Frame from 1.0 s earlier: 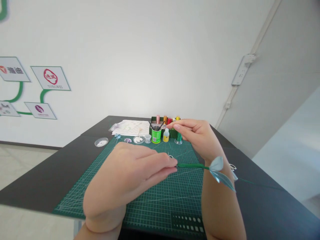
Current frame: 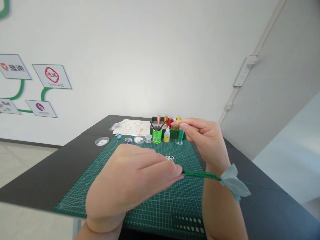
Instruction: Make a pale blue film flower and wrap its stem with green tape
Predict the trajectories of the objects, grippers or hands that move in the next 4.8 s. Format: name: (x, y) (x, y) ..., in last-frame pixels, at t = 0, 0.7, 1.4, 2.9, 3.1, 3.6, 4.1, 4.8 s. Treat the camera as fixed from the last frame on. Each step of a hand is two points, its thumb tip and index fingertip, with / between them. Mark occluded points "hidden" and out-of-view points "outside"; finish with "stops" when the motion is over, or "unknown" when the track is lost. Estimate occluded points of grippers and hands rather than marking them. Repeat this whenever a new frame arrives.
pale blue flower with green stem: (209, 175) (188, 120) (187, 115) (203, 170) (210, 177) (218, 177) (174, 105) (176, 107)
left hand: (180, 172)/(171, 177) (168, 133)/(172, 129) (172, 127)/(175, 126) (184, 167)/(181, 168) (188, 175)/(182, 175) (190, 174)/(184, 174) (161, 120)/(160, 108) (168, 118)/(169, 116)
right hand: (179, 124)/(171, 125) (174, 132)/(170, 139) (180, 130)/(170, 115) (212, 126)/(203, 127) (200, 124)/(192, 127) (182, 133)/(175, 138) (182, 132)/(174, 139) (195, 131)/(190, 141)

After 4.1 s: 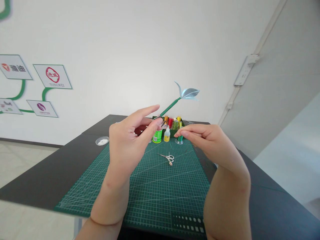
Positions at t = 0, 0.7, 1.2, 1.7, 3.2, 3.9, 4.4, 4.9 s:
pale blue flower with green stem: (173, 104) (175, 106) (178, 105) (185, 108) (167, 99) (165, 101) (190, 112) (191, 112)
left hand: (159, 119)/(158, 107) (167, 117)/(169, 115) (168, 117)/(171, 116) (176, 121)/(180, 120) (167, 111)/(170, 109) (165, 112)/(166, 110) (179, 121)/(182, 118) (179, 121)/(178, 118)
right hand: (181, 132)/(174, 139) (194, 130)/(189, 140) (256, 102)/(242, 116) (192, 113)/(187, 112) (177, 126)/(176, 109) (177, 123)/(179, 108) (175, 120)/(175, 117) (179, 118)/(180, 124)

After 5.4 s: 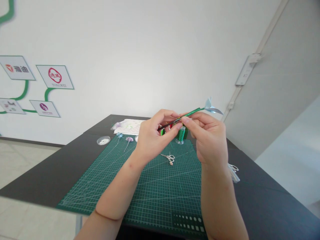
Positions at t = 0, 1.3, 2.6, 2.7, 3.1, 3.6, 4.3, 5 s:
pale blue flower with green stem: (193, 112) (185, 146) (190, 124) (183, 114) (168, 99) (167, 97) (195, 112) (179, 122)
left hand: (181, 124)/(180, 118) (169, 145)/(170, 149) (160, 134)/(167, 123) (155, 129)/(163, 117) (148, 117)/(152, 108) (147, 116)/(153, 106) (173, 124)/(180, 117) (167, 128)/(172, 125)
right hand: (182, 117)/(179, 118) (200, 129)/(192, 127) (182, 124)/(177, 123) (182, 124)/(176, 122) (185, 126)/(178, 128) (200, 113)/(199, 109) (177, 142)/(168, 120) (188, 137)/(174, 139)

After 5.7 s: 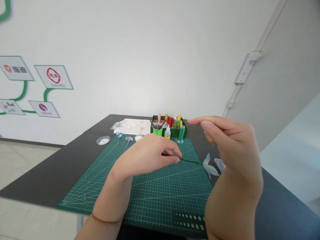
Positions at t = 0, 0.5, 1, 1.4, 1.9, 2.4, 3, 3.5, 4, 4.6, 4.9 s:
pale blue flower with green stem: (194, 162) (201, 157) (193, 124) (177, 104) (177, 116) (183, 146) (189, 156) (189, 157) (199, 162) (203, 128) (185, 104)
left hand: (176, 160)/(181, 161) (177, 156)/(179, 157) (166, 132)/(174, 117) (161, 116)/(164, 110) (164, 124)/(168, 121) (168, 145)/(169, 151) (171, 154)/(171, 158) (171, 155)/(172, 158) (175, 158)/(176, 159) (169, 137)/(180, 127) (169, 118)/(172, 111)
right hand: (200, 122)/(189, 124) (186, 119)/(177, 122) (177, 130)/(170, 135) (180, 137)/(172, 142) (192, 159)/(180, 162) (192, 144)/(181, 144) (189, 125)/(179, 128) (191, 123)/(180, 125) (190, 124)/(180, 125) (188, 131)/(182, 137) (187, 134)/(179, 138)

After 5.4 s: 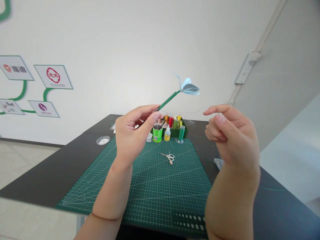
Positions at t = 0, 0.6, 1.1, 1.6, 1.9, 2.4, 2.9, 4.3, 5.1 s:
pale blue flower with green stem: (171, 98) (181, 101) (182, 102) (177, 106) (179, 112) (187, 154) (193, 168) (181, 122) (175, 108)
left hand: (159, 113)/(159, 106) (169, 116)/(171, 108) (172, 116)/(173, 110) (167, 118)/(168, 108) (168, 122)/(171, 115) (173, 153)/(172, 157) (174, 166)/(175, 169) (160, 130)/(161, 131) (161, 120)/(166, 116)
right hand: (212, 114)/(204, 114) (187, 116)/(182, 103) (177, 119)/(171, 109) (177, 125)/(171, 129) (178, 132)/(174, 137) (205, 122)/(197, 119) (194, 116)/(186, 115) (176, 133)/(170, 138) (177, 139)/(177, 147)

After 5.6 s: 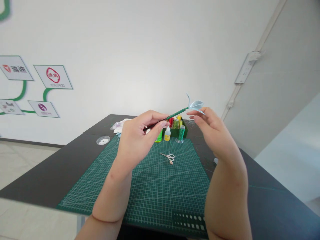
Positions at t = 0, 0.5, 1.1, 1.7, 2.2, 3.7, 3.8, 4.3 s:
pale blue flower with green stem: (179, 112) (179, 111) (177, 112) (181, 148) (193, 170) (203, 129) (193, 116) (189, 114)
left hand: (166, 123)/(170, 120) (166, 122)/(170, 119) (165, 123)/(169, 121) (168, 147)/(170, 151) (174, 166)/(177, 169) (166, 139)/(177, 132) (164, 133)/(173, 127) (164, 131)/(167, 126)
right hand: (193, 116)/(188, 115) (172, 135)/(166, 122) (178, 136)/(169, 140) (201, 141)/(192, 149) (196, 116)/(188, 122) (182, 124)/(176, 130) (182, 125)/(176, 131) (195, 111)/(192, 117)

